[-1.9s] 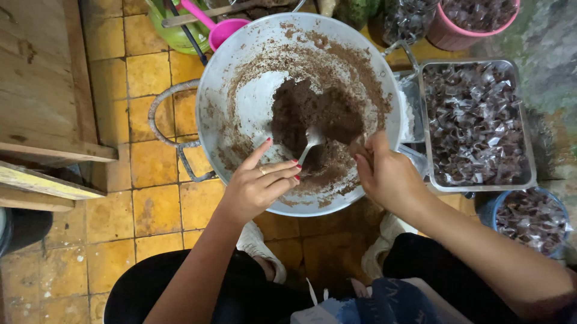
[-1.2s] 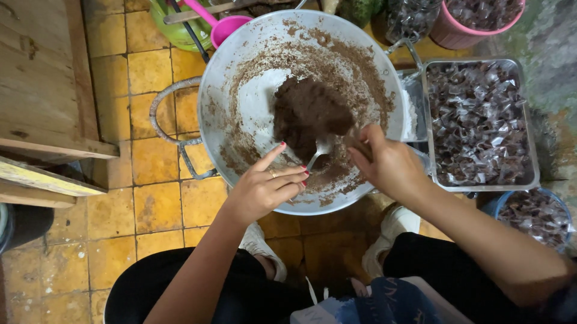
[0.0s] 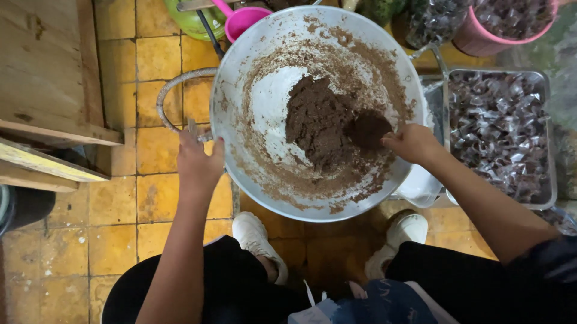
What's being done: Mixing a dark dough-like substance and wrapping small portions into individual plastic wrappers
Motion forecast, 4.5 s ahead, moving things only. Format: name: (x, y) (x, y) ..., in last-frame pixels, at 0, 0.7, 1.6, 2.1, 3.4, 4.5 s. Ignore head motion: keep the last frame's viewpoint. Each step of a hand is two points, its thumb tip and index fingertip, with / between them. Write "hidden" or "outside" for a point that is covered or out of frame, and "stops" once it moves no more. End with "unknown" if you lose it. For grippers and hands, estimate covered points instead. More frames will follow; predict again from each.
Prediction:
metal spoon: (192, 133) (180, 179) (184, 176) (187, 176) (185, 175) (180, 180)
wooden spatula: (375, 132) (340, 131) (342, 151) (311, 136) (327, 119) (397, 122)
dark brown dough: (317, 121) (301, 108) (297, 118) (278, 100) (297, 106) (307, 114)
left hand: (221, 143)/(200, 139) (205, 155)/(199, 154) (206, 156)/(196, 145) (207, 155)/(201, 148) (207, 155)/(201, 155) (206, 161)/(199, 157)
right hand: (385, 138)/(403, 152) (336, 130)/(357, 138) (354, 154)/(364, 165) (323, 122)/(315, 140) (335, 109)/(338, 127) (403, 124)/(423, 139)

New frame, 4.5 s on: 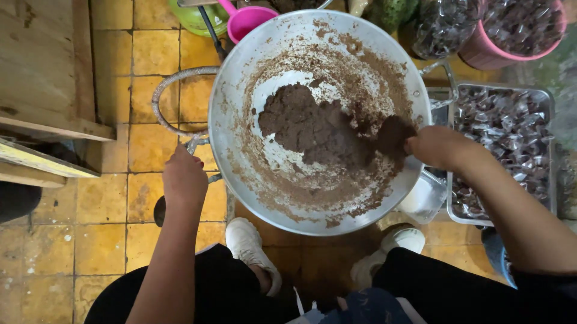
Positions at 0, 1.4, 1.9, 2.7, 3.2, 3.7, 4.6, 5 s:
wooden spatula: (398, 138) (294, 124) (369, 137) (326, 124) (334, 134) (386, 135) (361, 148) (393, 126)
dark brown dough: (307, 124) (289, 118) (306, 137) (296, 125) (293, 127) (297, 130) (303, 131) (302, 129)
right hand: (404, 141)/(423, 156) (310, 143)/(312, 147) (378, 151)/(398, 158) (336, 141)/(349, 138) (349, 133)/(354, 151) (395, 135)/(414, 153) (369, 149)/(388, 162) (399, 133)/(410, 137)

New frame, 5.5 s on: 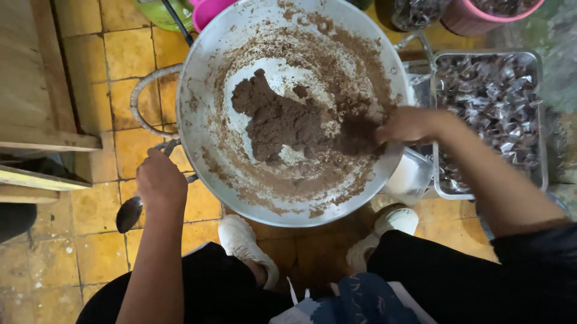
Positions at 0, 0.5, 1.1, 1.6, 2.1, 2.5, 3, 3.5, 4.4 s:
wooden spatula: (363, 134) (344, 151) (262, 131) (307, 104) (302, 112) (306, 102) (294, 123) (324, 133) (333, 113)
dark brown dough: (279, 121) (281, 123) (268, 107) (272, 103) (268, 110) (269, 113) (264, 118) (273, 126) (274, 121)
left hand: (172, 170)/(160, 164) (172, 168)/(162, 165) (180, 170)/(170, 169) (176, 171)/(170, 169) (166, 169)/(168, 172) (167, 171)/(168, 173) stops
right hand: (374, 139)/(389, 147) (358, 148)/(372, 160) (276, 113)/(270, 139) (321, 97)/(318, 119) (299, 124)/(315, 116) (333, 100)/(346, 114) (289, 137)/(303, 137) (333, 149)/(343, 138) (341, 128)/(353, 115)

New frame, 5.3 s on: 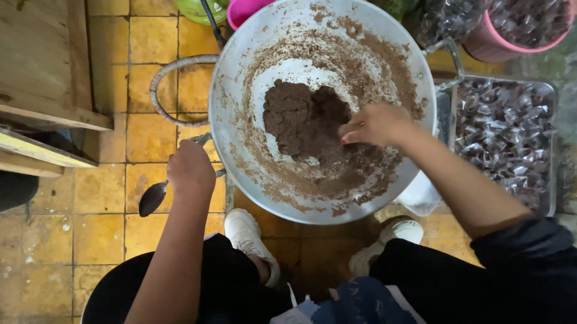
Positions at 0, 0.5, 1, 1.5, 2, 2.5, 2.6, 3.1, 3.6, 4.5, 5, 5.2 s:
metal spoon: (171, 178) (164, 182) (244, 190) (261, 146) (272, 128) (321, 109) (331, 119) (339, 130) (328, 125) (341, 146) (324, 129) (304, 118)
wooden spatula: (337, 121) (370, 118) (364, 114) (297, 118) (354, 121) (366, 122) (368, 120) (354, 115) (360, 129) (361, 122) (361, 132) (364, 125)
dark brown dough: (302, 121) (306, 126) (315, 124) (309, 117) (319, 122) (325, 130) (300, 118) stops
left hand: (188, 155)/(193, 159) (205, 162)/(190, 161) (290, 182)/(267, 161) (291, 148)/(276, 134) (279, 131)/(280, 121) (321, 113)/(321, 135) (332, 126)/(328, 151) (340, 152)/(333, 182) (331, 146)/(323, 174) (336, 169)/(330, 197) (322, 149)/(317, 178) (301, 140)/(301, 169)
right hand: (338, 145)/(349, 132) (381, 130)/(390, 123) (372, 119)/(379, 118) (305, 129)/(309, 118) (363, 126)/(369, 124) (385, 140)/(388, 133) (385, 136)/(387, 132) (376, 135)/(377, 131) (378, 153)/(380, 146) (387, 147)/(386, 145) (381, 157)/(384, 151) (391, 151)/(392, 147)

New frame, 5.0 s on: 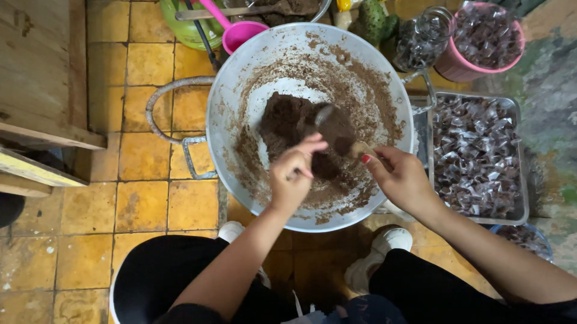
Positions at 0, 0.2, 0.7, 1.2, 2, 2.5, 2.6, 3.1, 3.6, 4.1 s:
metal spoon: (313, 134) (295, 124) (298, 139) (324, 157) (330, 161) (316, 147) (311, 145) (308, 147) (328, 144) (307, 153)
wooden spatula: (346, 139) (349, 133) (353, 132) (356, 127) (348, 132) (350, 144) (352, 146) (360, 143) (358, 154) (366, 156)
left hand: (312, 153)/(308, 179) (292, 144)/(293, 171) (297, 159)/(299, 184) (317, 184)/(314, 210) (321, 178)/(317, 206) (313, 169)/(310, 194) (311, 166)/(307, 191) (303, 168)/(303, 194) (320, 171)/(318, 203) (302, 167)/(302, 194)
right hand: (365, 160)/(368, 156) (374, 155)/(375, 152) (379, 153)/(377, 153) (381, 152)/(379, 151) (375, 162)/(376, 158) (376, 169)/(377, 165) (375, 172)/(381, 167) (384, 168)/(387, 164) (395, 174)/(389, 168) (409, 180)/(399, 173)

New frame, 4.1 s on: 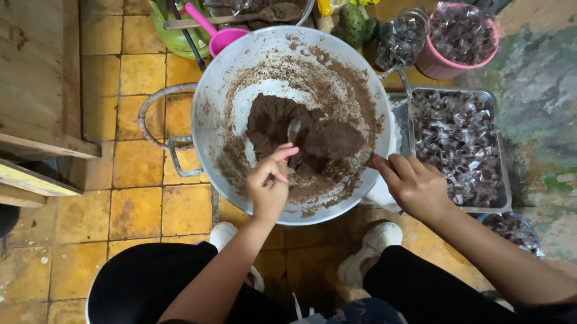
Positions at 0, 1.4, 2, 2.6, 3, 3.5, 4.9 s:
metal spoon: (288, 144) (334, 155) (334, 151) (326, 153) (285, 139) (275, 138) (274, 140)
wooden spatula: (347, 146) (348, 134) (345, 134) (348, 134) (356, 128) (342, 149) (327, 135)
left hand: (285, 158)/(286, 184) (327, 177)/(324, 202) (329, 172)/(323, 201) (321, 173)/(319, 198) (286, 147)/(285, 169) (267, 140)/(260, 153) (277, 137)/(262, 153)
right hand: (388, 166)/(379, 161) (386, 159)/(378, 153) (379, 157)/(374, 154) (384, 158)/(377, 156) (392, 157)/(381, 149) (371, 178)/(370, 162) (350, 164)/(347, 147)

